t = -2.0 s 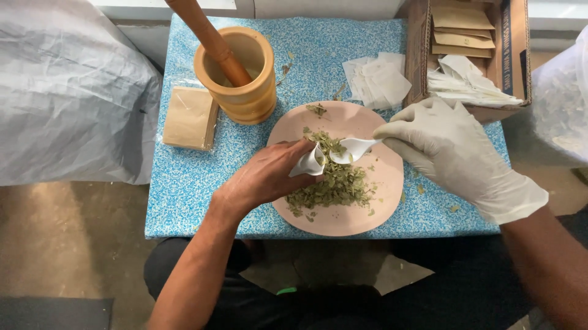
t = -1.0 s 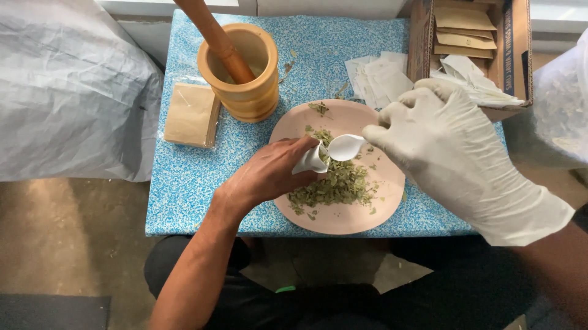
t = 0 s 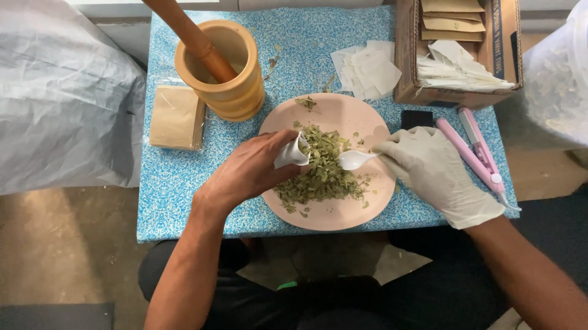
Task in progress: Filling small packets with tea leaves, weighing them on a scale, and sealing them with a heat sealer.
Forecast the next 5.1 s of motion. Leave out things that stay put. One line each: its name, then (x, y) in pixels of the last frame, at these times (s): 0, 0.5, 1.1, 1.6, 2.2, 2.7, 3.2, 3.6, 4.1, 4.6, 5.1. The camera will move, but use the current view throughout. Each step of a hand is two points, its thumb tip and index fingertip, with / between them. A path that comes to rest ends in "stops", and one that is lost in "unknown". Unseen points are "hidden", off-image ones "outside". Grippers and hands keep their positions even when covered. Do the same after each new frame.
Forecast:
white plastic spoon: (358, 159) (354, 161) (376, 166) (369, 184) (368, 160) (368, 144) (337, 148) (332, 155) (328, 149) (333, 146) (331, 144)
white drawstring tea bag: (293, 153) (293, 154) (290, 152) (291, 153) (291, 155) (305, 163) stops
left hand: (301, 174)/(300, 141) (300, 176)/(300, 141) (305, 169)/(289, 152) (305, 171)/(291, 150) (307, 173)/(292, 154) (315, 182)/(308, 153) (317, 184)/(310, 153) (318, 185)/(309, 157) (319, 182)/(299, 164) (319, 180)/(298, 164) (320, 179)/(294, 164)
right hand: (380, 156)/(380, 156) (370, 162)/(373, 158) (398, 163)/(399, 154) (402, 173)/(413, 182) (392, 161)/(388, 151) (399, 145)/(388, 131) (367, 142)/(359, 134) (374, 138)/(355, 143) (380, 123)/(370, 142) (375, 132)/(364, 137) (368, 134)/(360, 134)

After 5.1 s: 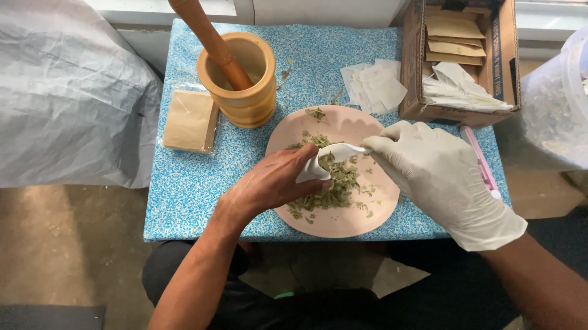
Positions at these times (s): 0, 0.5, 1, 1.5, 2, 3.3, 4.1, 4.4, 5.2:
white plastic spoon: (345, 150) (365, 135) (372, 155) (361, 155) stops
white drawstring tea bag: (314, 169) (314, 166) (316, 162) (321, 157) (321, 145) (344, 144) stops
left hand: (328, 185)/(304, 170) (330, 183)/(305, 167) (325, 182)/(319, 155) (328, 176)/(327, 145) (329, 165)/(325, 132) (328, 145)/(326, 135) (328, 144)/(328, 138) (325, 142)/(325, 136) (325, 141)/(323, 136)
right hand: (378, 144)/(371, 143) (391, 141)/(388, 130) (381, 162)/(383, 157) (365, 164)/(369, 154) (327, 159)/(342, 143) (357, 133)/(360, 124) (347, 143)/(344, 132) (354, 139)/(353, 129) (342, 145)/(339, 127)

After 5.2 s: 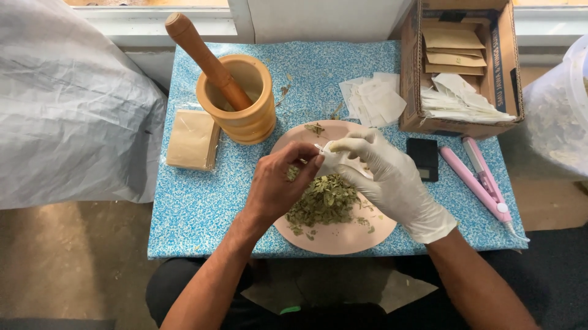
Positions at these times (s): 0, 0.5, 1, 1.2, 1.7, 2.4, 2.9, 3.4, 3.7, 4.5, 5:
white drawstring tea bag: (336, 159) (337, 166) (330, 152) (335, 154) (335, 156) (327, 153) (337, 156) (336, 159) (338, 155) (323, 148) (320, 147)
left hand: (321, 159)/(318, 154) (328, 164)/(325, 155) (315, 153)/(315, 147) (325, 162)/(324, 145) (325, 165)/(319, 154) (328, 166)/(322, 155) (335, 172)/(327, 130) (332, 174)/(326, 133) (325, 164)/(325, 158) (320, 162)/(310, 132) (311, 155)/(300, 140)
right hand: (337, 163)/(332, 146) (339, 168)/(345, 159) (340, 158)/(340, 150) (342, 158)/(344, 146) (343, 161)/(339, 154) (325, 172)/(336, 157) (347, 162)/(334, 158) (338, 157)/(342, 155) (340, 155)/(343, 154) (363, 154)/(367, 143) (369, 180)/(373, 176)

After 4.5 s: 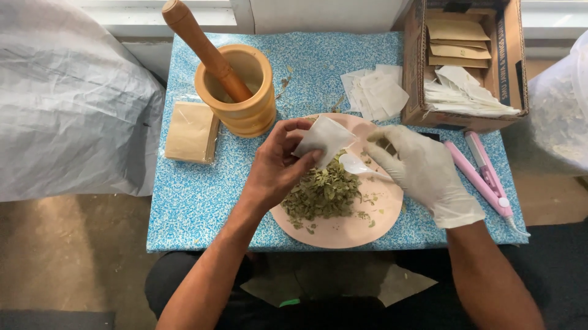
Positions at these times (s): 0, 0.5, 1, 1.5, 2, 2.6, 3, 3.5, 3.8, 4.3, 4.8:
white plastic spoon: (369, 171) (364, 167) (372, 142) (355, 161) (378, 153) (391, 155) (383, 159) (378, 149) (371, 149) (371, 146) (370, 152)
white drawstring tea bag: (324, 141) (321, 140) (324, 149) (319, 153) (328, 160) (331, 166) (335, 168) (333, 166) (330, 167) (327, 165) (326, 163)
left hand: (321, 155)/(311, 125) (312, 148)/(301, 133) (310, 146)/(315, 137) (307, 149)/(314, 140) (319, 158)/(323, 148) (323, 158)/(327, 161) (327, 165)/(334, 161) (334, 179)/(338, 139) (331, 180)/(339, 133) (328, 175)/(343, 142) (333, 174)/(341, 159)
right hand: (365, 147)/(369, 137) (370, 174)/(374, 170) (375, 149)/(379, 142) (361, 166)/(362, 160) (385, 154)/(386, 148) (386, 161)/(382, 150) (383, 164)/(377, 151) (374, 154)/(380, 147) (367, 153)/(371, 147) (373, 153)/(375, 148) (378, 160)/(383, 155)

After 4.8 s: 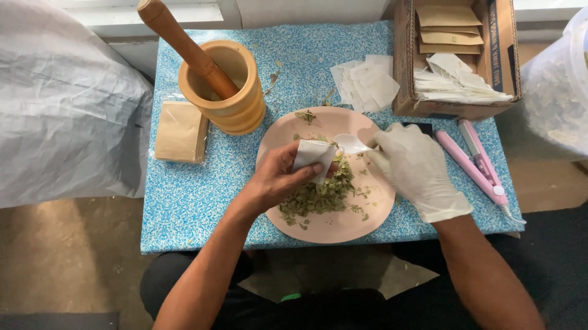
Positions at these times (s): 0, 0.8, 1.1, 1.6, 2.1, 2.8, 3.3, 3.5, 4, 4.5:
white plastic spoon: (356, 146) (344, 157) stops
white drawstring tea bag: (314, 159) (317, 165) (319, 172) (319, 173) (316, 164) (328, 159) (331, 160) (328, 162) (326, 159) (326, 148)
left hand: (322, 170)/(330, 154) (326, 169)/(331, 163) (328, 178)/(336, 171) (330, 186)/(338, 166) (329, 181)/(328, 129) (313, 149)/(317, 142) (314, 148)/(324, 141) (313, 149)/(332, 145) (315, 154)/(330, 140) (312, 158)/(320, 133)
right hand: (369, 153)/(375, 148) (343, 167)/(343, 143) (346, 165)/(341, 152) (348, 151)/(337, 137) (332, 168)/(332, 150) (351, 147)/(337, 142) (361, 151)/(344, 145) (359, 151)/(339, 146) (335, 161)/(337, 158) (339, 160)/(339, 139)

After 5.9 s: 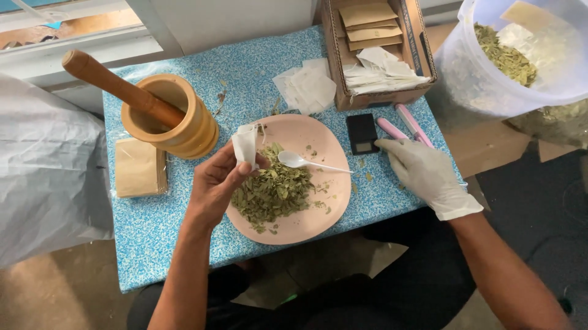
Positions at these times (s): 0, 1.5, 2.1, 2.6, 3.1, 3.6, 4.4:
white drawstring tea bag: (245, 146) (311, 170) (334, 189) (383, 128) (371, 126) stops
left hand: (250, 166)/(249, 135) (301, 170)/(313, 184) (332, 174)/(336, 187) (243, 165)/(243, 147) (224, 169)/(231, 160) (214, 173)/(222, 164) (215, 170)/(220, 163)
right hand: (392, 154)/(380, 144) (383, 160)/(368, 141) (342, 192)/(334, 167) (386, 127)/(392, 115) (380, 122)/(382, 107) (414, 152)/(431, 120) (440, 125)/(436, 110)

